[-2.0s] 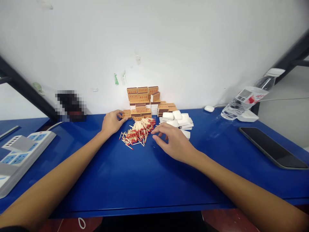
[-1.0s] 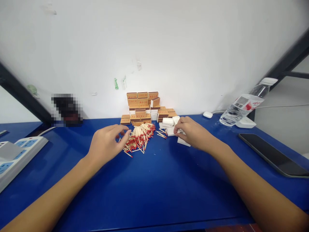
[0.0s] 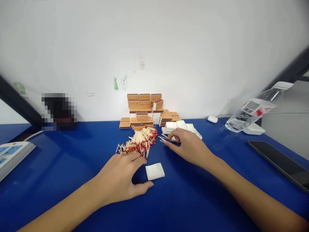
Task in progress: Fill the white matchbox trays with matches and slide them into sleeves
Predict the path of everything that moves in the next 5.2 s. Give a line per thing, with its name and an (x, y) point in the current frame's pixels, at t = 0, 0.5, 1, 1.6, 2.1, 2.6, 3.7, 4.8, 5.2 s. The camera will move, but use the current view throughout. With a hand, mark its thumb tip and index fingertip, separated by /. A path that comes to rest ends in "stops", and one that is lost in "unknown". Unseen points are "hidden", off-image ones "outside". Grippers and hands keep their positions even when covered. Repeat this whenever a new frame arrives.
red-tipped match: (164, 140) (163, 145) (157, 168) (156, 174) hidden hidden hidden hidden hidden
red-tipped match: hidden hidden hidden (165, 150) (156, 171) (157, 173) hidden hidden hidden
left hand: (149, 182)/(146, 165) (150, 179)/(150, 166) (150, 177)/(149, 167) (151, 177)/(151, 165) (150, 175)/(149, 166) (150, 177)/(149, 167) (151, 180)/(150, 171) (152, 179)/(151, 168) (152, 179)/(151, 167)
right hand: (167, 142)/(170, 143) (167, 144)/(168, 147) (160, 164)/(161, 168) (167, 148)/(169, 149) (159, 167)/(159, 171) (156, 174)/(159, 179) (159, 165)/(159, 168) (172, 137)/(172, 139) (168, 138)/(169, 140)

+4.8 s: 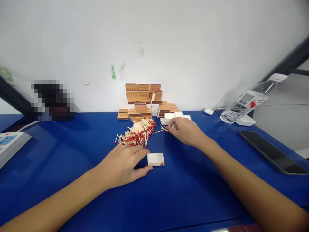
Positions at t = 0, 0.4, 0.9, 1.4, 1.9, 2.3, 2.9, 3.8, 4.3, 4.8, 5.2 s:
few red-tipped matches: (164, 129) (163, 129) (167, 133) (166, 137) (155, 158) (155, 159) (157, 161) hidden hidden hidden hidden
red-tipped match: hidden hidden hidden hidden (166, 138) (166, 138) (168, 139) (156, 159) hidden hidden hidden
red-tipped match: hidden hidden (160, 128) (160, 128) (160, 128) (160, 128) (160, 128) (160, 128) (159, 128) (156, 156) hidden
right hand: (169, 128)/(170, 130) (166, 129)/(166, 130) (171, 135)/(171, 137) (170, 140)/(171, 141) (159, 162)/(159, 161) (155, 161)/(157, 162) (164, 142)/(163, 143) (158, 149)/(159, 154) (160, 128)/(162, 129) (159, 154)/(160, 158) (137, 126)/(145, 130)

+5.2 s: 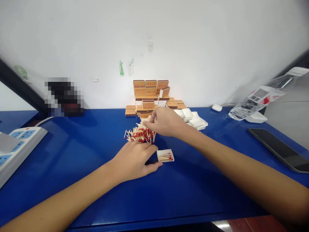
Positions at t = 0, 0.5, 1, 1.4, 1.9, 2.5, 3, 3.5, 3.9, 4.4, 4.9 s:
small bunch of matches: (147, 122) (149, 121) (164, 154) (163, 154) (163, 155) (165, 155) (165, 155) (165, 155) (165, 155) hidden hidden
small bunch of matches: hidden hidden hidden hidden hidden hidden hidden (141, 124) (144, 123) (163, 149) (161, 156)
right hand: (146, 122)/(154, 126) (152, 123)/(154, 126) (164, 155)/(167, 155) (165, 156)/(165, 155) (168, 153)/(169, 155) (168, 151)/(169, 156) (166, 146)/(168, 149) (142, 126)/(146, 125) (145, 122)/(149, 124) (162, 150)/(169, 151) (165, 155)/(169, 157)

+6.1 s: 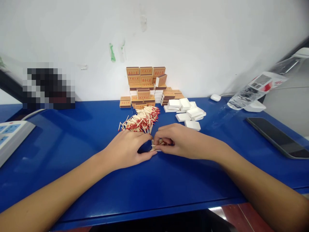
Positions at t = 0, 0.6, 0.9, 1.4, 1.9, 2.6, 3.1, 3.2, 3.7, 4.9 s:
white matchbox tray: (159, 145) (159, 145) (159, 145) (160, 145) (159, 145) (159, 145) (160, 144) (161, 149) (164, 154) (158, 143)
red-tipped match: hidden hidden hidden hidden hidden hidden hidden hidden (157, 130) (159, 141)
left hand: (153, 151)/(149, 144) (154, 151)/(150, 143) (154, 151)/(150, 143) (154, 151)/(151, 142) (152, 151)/(145, 148) (150, 151)/(142, 149) (153, 151)/(149, 144) (154, 155)/(152, 147) (156, 160)/(154, 152) (159, 154)/(147, 141)
right hand: (159, 148)/(159, 149) (160, 144)/(160, 146) (162, 143)/(163, 144) (166, 140)/(167, 142) (158, 148)/(158, 151) (154, 150)/(155, 154) (159, 138)/(161, 142) (160, 132)/(159, 134) (159, 131)/(156, 132) (160, 141)/(165, 142)

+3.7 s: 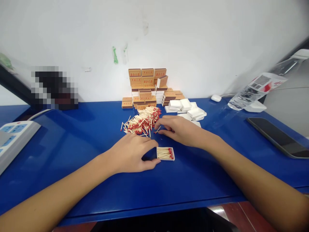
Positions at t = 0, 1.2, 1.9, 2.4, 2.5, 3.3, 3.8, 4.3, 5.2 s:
white matchbox tray: (166, 153) (160, 142) (159, 144) (160, 145) (160, 145) (157, 144) (161, 155) (163, 158) (157, 145)
red-tipped match: (158, 130) (161, 140) hidden hidden hidden hidden hidden hidden hidden
left hand: (158, 159)/(155, 151) (160, 153)/(149, 140) (156, 151)/(151, 144) (154, 151)/(152, 144) (153, 150)/(153, 143) (156, 152)/(149, 143) (159, 163)/(147, 154) (160, 167)/(150, 157) (156, 151)/(147, 144)
right hand: (161, 131)/(157, 131) (162, 140)/(166, 141) (159, 148)/(164, 147) (161, 145)/(165, 146) (161, 143)/(164, 145) (161, 132)/(164, 138) (151, 133)/(156, 137) (155, 133)/(150, 134) (160, 131)/(161, 134)

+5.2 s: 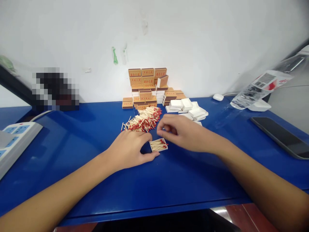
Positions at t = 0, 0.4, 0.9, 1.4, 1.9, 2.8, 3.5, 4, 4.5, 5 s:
red-tipped match: hidden (167, 127) (165, 127) (164, 126) (159, 142) (159, 145) hidden hidden hidden hidden
right hand: (161, 132)/(162, 135) (161, 113)/(161, 115) (167, 127)/(168, 126) (166, 124)/(167, 125) (162, 140)/(163, 143) (163, 144)/(165, 146) (159, 144)/(164, 145) (159, 141)/(164, 142) (153, 113)/(155, 113) (152, 114)/(155, 115)

